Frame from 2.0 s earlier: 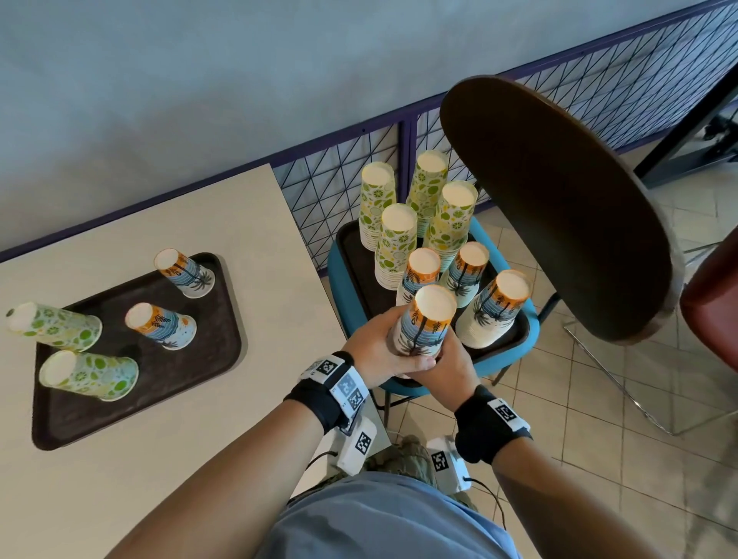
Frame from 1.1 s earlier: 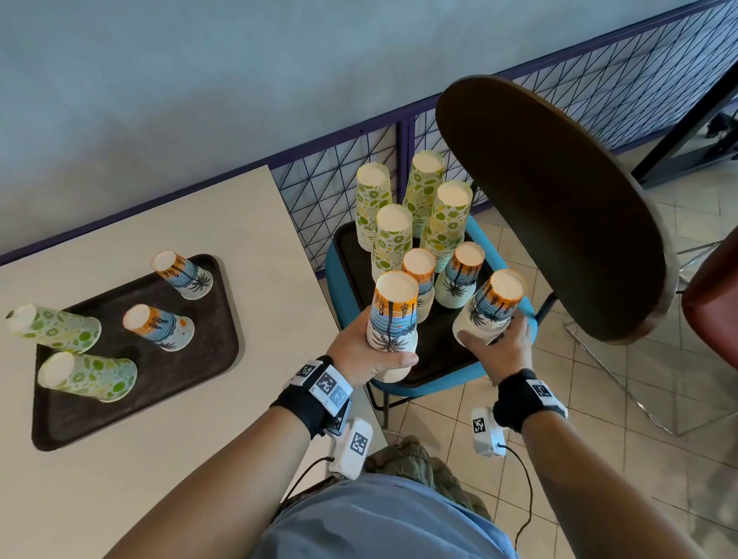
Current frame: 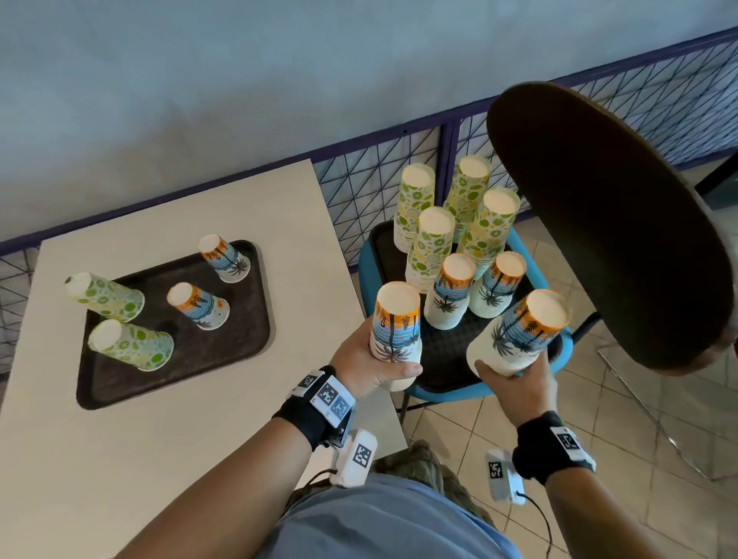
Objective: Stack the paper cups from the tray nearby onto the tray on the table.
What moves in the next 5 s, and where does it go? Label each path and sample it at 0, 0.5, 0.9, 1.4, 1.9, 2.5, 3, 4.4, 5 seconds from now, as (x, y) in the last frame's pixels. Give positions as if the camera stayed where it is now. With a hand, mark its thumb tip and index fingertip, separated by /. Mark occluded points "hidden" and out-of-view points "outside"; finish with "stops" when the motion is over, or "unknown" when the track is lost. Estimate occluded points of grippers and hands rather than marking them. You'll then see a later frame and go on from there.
stack of palm-print paper cups: (397, 333) (266, 340) (133, 293) (155, 270) (181, 283) (184, 291) stops
stack of palm-print paper cups: (519, 335) (363, 307) (223, 230) (179, 201) (204, 235) stops
stack of palm-print paper cups: (450, 290) (450, 290) (450, 290) (450, 290) (450, 290) (450, 290) (450, 290) (501, 324) (534, 323)
stack of palm-print paper cups: (498, 284) (498, 284) (498, 284) (498, 284) (498, 284) (498, 284) (498, 284) (499, 279) (473, 316)
left hand: (421, 367)/(412, 333) (302, 362)/(289, 337) (177, 299)/(152, 287) (189, 280)/(170, 271) (208, 289)/(188, 282) (231, 336)/(211, 336) (365, 303)/(357, 287) (486, 261)/(514, 243) (485, 307)/(491, 282)
right hand: (478, 368)/(510, 344) (347, 356)/(362, 318) (225, 283)/(243, 244) (178, 246)/(203, 218) (206, 269)/(228, 244) (274, 299)/(283, 267) (418, 366)/(428, 364) (474, 334)/(506, 317) (501, 331)/(529, 319)

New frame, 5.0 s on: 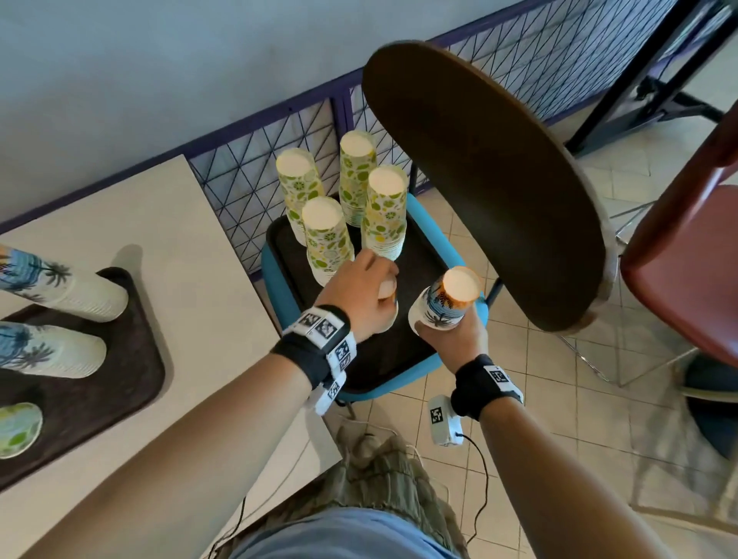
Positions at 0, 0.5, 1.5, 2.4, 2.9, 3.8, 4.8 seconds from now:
stack of palm-print paper cups: (445, 301) (429, 291) (262, 296) outside outside outside outside
stack of palm-print paper cups: (385, 305) (377, 311) (145, 366) outside outside outside outside
left hand: (390, 298)/(393, 270) (392, 342)/(367, 294) (206, 375)/(175, 350) outside outside outside outside
right hand: (414, 317)/(440, 297) (399, 319)/(423, 290) (237, 352)/(248, 305) outside/(24, 247) outside outside (1, 298)/(30, 240)

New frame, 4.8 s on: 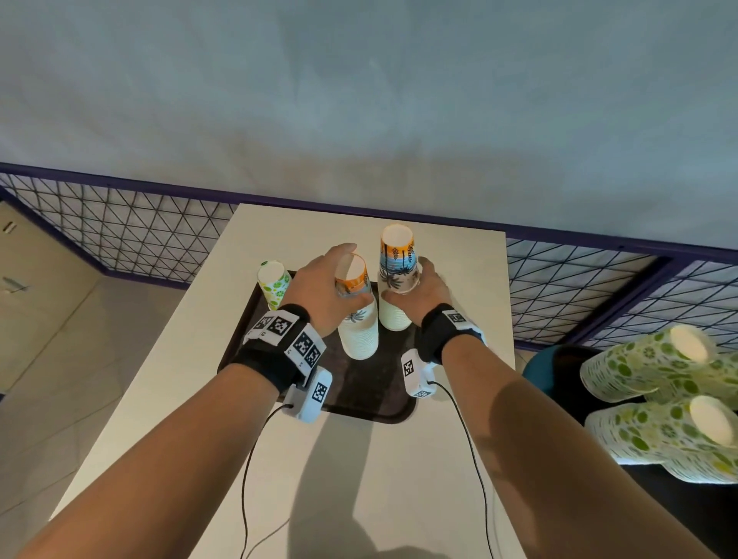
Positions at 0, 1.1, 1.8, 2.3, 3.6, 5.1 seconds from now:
stack of green citrus-print cups: (657, 430) (668, 440) (630, 434) (667, 419) (634, 419) (555, 405)
stack of green citrus-print cups: (706, 461) (706, 461) (706, 461) (706, 461) (700, 486) (704, 453)
left hand: (369, 296)/(351, 243) (722, 483)/outside (700, 462)/(693, 390) (728, 513)/(682, 426) (698, 497)/(656, 429) (609, 485)/(579, 421)
right hand: (385, 290)/(418, 259) (623, 486)/(661, 466) (604, 467)/(648, 443) (651, 481)/(710, 448) (660, 495)/outside (652, 493)/(706, 468)

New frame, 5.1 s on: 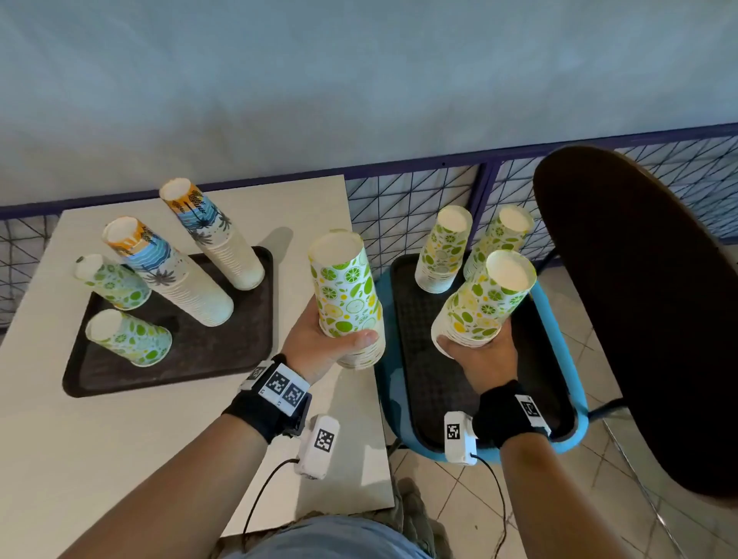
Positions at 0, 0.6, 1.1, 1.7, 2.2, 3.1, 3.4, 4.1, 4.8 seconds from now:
stack of green citrus-print cups: (346, 297) (102, 350) outside (71, 232) (104, 271) (108, 284) stops
stack of green citrus-print cups: (483, 302) (271, 279) (83, 273) (109, 306) (127, 317) (137, 332) stops
left hand: (374, 341)/(359, 303) (110, 385)/(104, 347) outside (52, 253)/(43, 229) (83, 289)/(77, 268) outside outside (402, 273)/(388, 215) (468, 237)/(461, 201)
right hand: (439, 343)/(478, 310) (218, 351)/(254, 304) (35, 343)/(66, 287) (64, 356)/(108, 304) (88, 362)/(132, 306) (91, 357)/(132, 302) (187, 378)/(186, 368) (474, 301)/(483, 294) (483, 251)/(515, 226)

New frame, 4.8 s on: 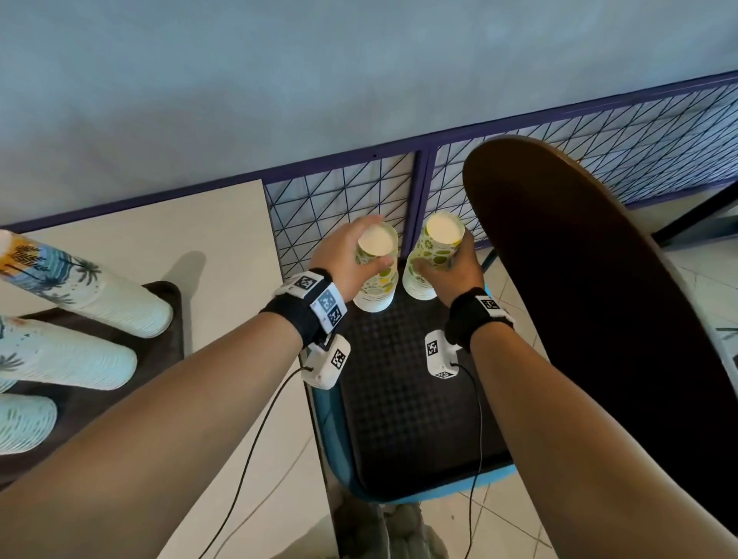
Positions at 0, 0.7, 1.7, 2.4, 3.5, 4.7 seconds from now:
stack of green citrus-print cups: (23, 423) (23, 423) (23, 423) (23, 423) (23, 423) (9, 416)
stack of green citrus-print cups: (376, 266) (373, 293) (387, 285) (315, 304) outside outside
stack of green citrus-print cups: (432, 254) (433, 291) (430, 296) (409, 313) outside outside
left hand: (391, 260)/(381, 216) (393, 313)/(374, 266) (399, 322)/(369, 283) (334, 346)/(308, 303) outside outside
right hand: (416, 265)/(449, 231) (408, 320)/(439, 285) (407, 326)/(432, 290) (374, 352)/(400, 314) outside outside

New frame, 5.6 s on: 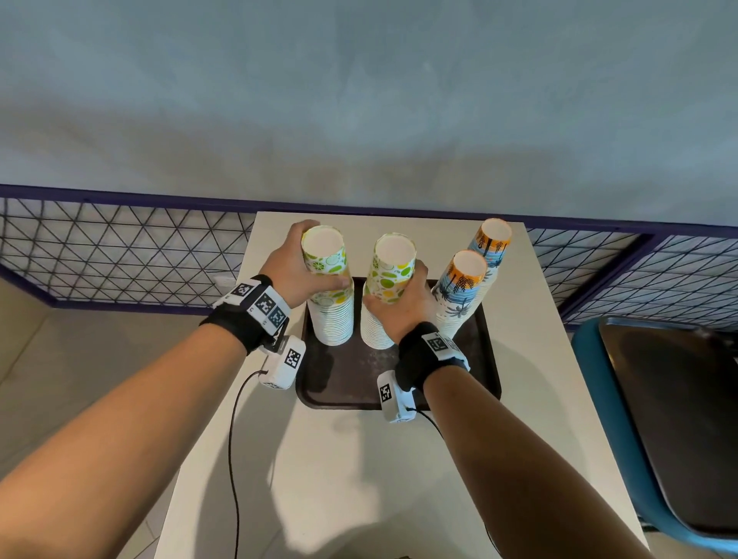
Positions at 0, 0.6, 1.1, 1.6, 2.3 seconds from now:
stack of palm-print paper cups: (459, 290) (450, 299) (444, 297) (462, 295) (456, 297)
stack of palm-print paper cups: (489, 250) (489, 250) (489, 250) (489, 250) (481, 285)
stack of green citrus-print cups: (327, 273) (323, 257) stops
stack of green citrus-print cups: (389, 278) (393, 292) (402, 296) (406, 310) (406, 310)
left hand: (348, 283)/(317, 226) (421, 296)/(425, 228) (415, 295)/(424, 252) (468, 294)/(482, 228) (465, 279)/(473, 245)
right hand: (366, 297)/(409, 263) (446, 294)/(470, 245) (443, 291)/(453, 242) (519, 223)/(514, 180) (484, 271)/(479, 231)

